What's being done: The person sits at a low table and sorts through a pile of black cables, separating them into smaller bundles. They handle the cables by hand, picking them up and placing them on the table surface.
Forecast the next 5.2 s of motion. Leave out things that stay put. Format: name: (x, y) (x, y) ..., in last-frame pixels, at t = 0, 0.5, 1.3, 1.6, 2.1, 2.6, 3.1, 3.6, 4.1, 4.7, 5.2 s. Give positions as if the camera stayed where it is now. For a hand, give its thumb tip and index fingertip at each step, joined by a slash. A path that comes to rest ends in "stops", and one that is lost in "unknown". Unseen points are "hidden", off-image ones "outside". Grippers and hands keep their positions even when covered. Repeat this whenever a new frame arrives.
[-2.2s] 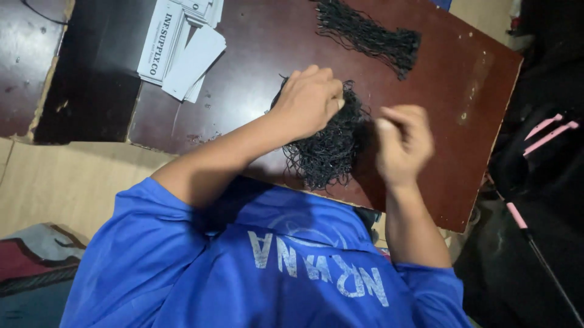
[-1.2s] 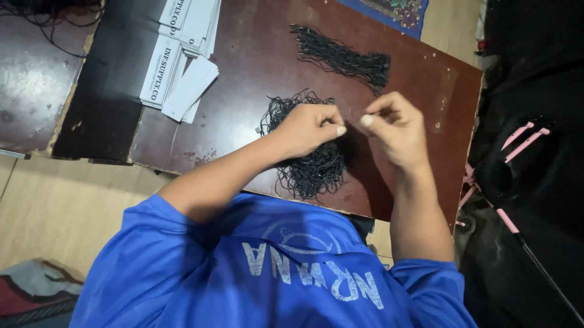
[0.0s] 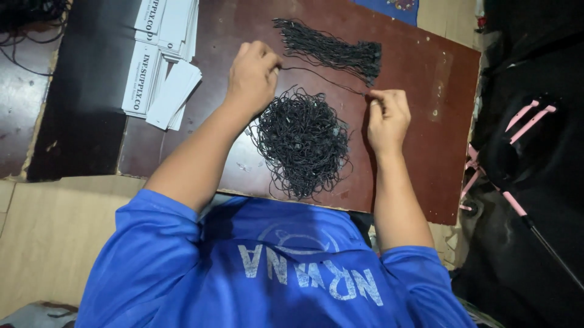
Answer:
thin black cord: hidden hidden hidden hidden hidden (339, 119) (337, 113) (348, 121) (357, 93) (327, 80) (327, 80)
left hand: (272, 67)/(278, 62) (284, 78)/(283, 59) (301, 83)/(305, 66) (307, 82)/(317, 70) (318, 112)/(309, 106) (340, 123)/(340, 113) (330, 111)/(327, 114) (349, 129)/(351, 107) (332, 97)/(334, 102) (289, 69)/(280, 67) (280, 73)/(280, 70)
right hand: (378, 100)/(371, 93) (370, 100)/(368, 88) (357, 103)/(352, 93) (344, 124)/(343, 118) (341, 124)/(348, 120) (344, 118)/(345, 113) (354, 109)/(352, 109) (353, 117)/(361, 115) (388, 96)/(393, 89) (363, 94)/(365, 87) (377, 100)/(374, 91)

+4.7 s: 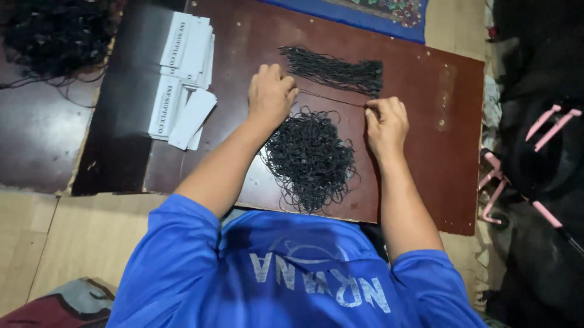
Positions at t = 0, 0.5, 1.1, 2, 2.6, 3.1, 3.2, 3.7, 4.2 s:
left hand: (296, 92)/(288, 90) (288, 96)/(288, 94) (296, 98)/(293, 81) (308, 98)/(308, 79) (325, 135)/(325, 126) (324, 132)/(317, 126) stops
right hand: (368, 110)/(369, 104) (381, 116)/(377, 108) (370, 117)/(372, 108) (344, 152)/(347, 141) (344, 142)/(342, 135) (342, 136)/(339, 131) (344, 132)/(340, 127) (341, 136)/(339, 128) (349, 130)/(350, 127)

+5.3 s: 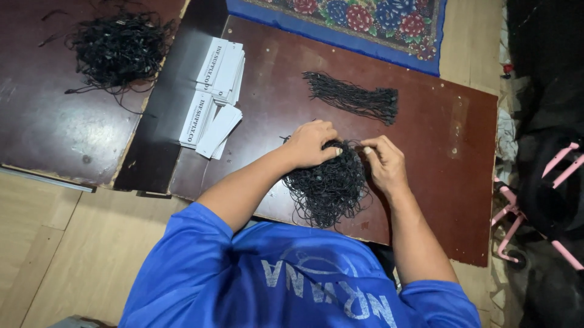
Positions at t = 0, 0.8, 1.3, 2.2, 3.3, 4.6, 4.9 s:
thin black cord: hidden (358, 153) (358, 132) (346, 122) (349, 118) hidden hidden
left hand: (339, 152)/(336, 142) (357, 165)/(366, 144) (339, 133)/(342, 137) (310, 112)/(303, 112) (314, 120)/(311, 105) (312, 130)/(307, 125) (318, 124)/(312, 122)
right hand: (367, 147)/(363, 143) (363, 151)/(364, 149) (387, 139)/(386, 138) (382, 137)/(385, 134) (384, 142)/(387, 134) (359, 146)/(356, 137) (359, 145)/(357, 136)

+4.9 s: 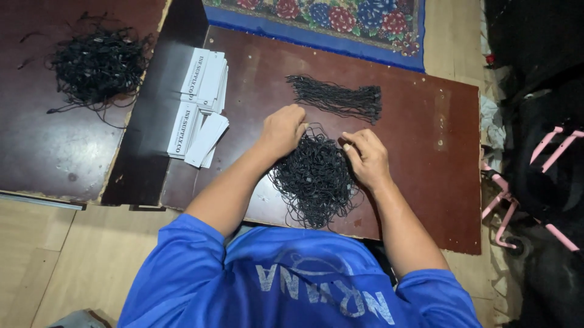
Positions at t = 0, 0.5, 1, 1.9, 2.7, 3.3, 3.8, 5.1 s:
thin black cord: hidden (335, 150) (341, 153) (345, 148) (342, 134) (336, 123) stops
left hand: (305, 126)/(299, 125) (336, 152)/(340, 138) (340, 163)/(342, 153) (340, 158)/(338, 158) (316, 130)/(311, 129) (297, 113)/(292, 113) (295, 117)/(288, 116) (294, 121)/(295, 116)
right hand: (346, 144)/(343, 135) (335, 156)/(337, 147) (346, 147)/(349, 146) (357, 143)/(356, 143) (372, 137)/(374, 133) (377, 134)/(378, 131) (371, 136)/(372, 133) (379, 139)/(373, 136)

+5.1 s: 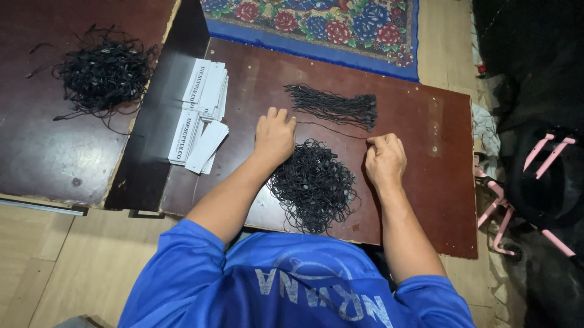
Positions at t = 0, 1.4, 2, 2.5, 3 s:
left hand: (292, 129)/(293, 124) (300, 132)/(293, 110) (302, 132)/(293, 109) (301, 132)/(292, 105) (321, 152)/(316, 143)
right hand: (375, 146)/(369, 143) (369, 145)/(370, 137) (367, 146)/(370, 136) (367, 145)/(371, 133) (337, 158)/(333, 149)

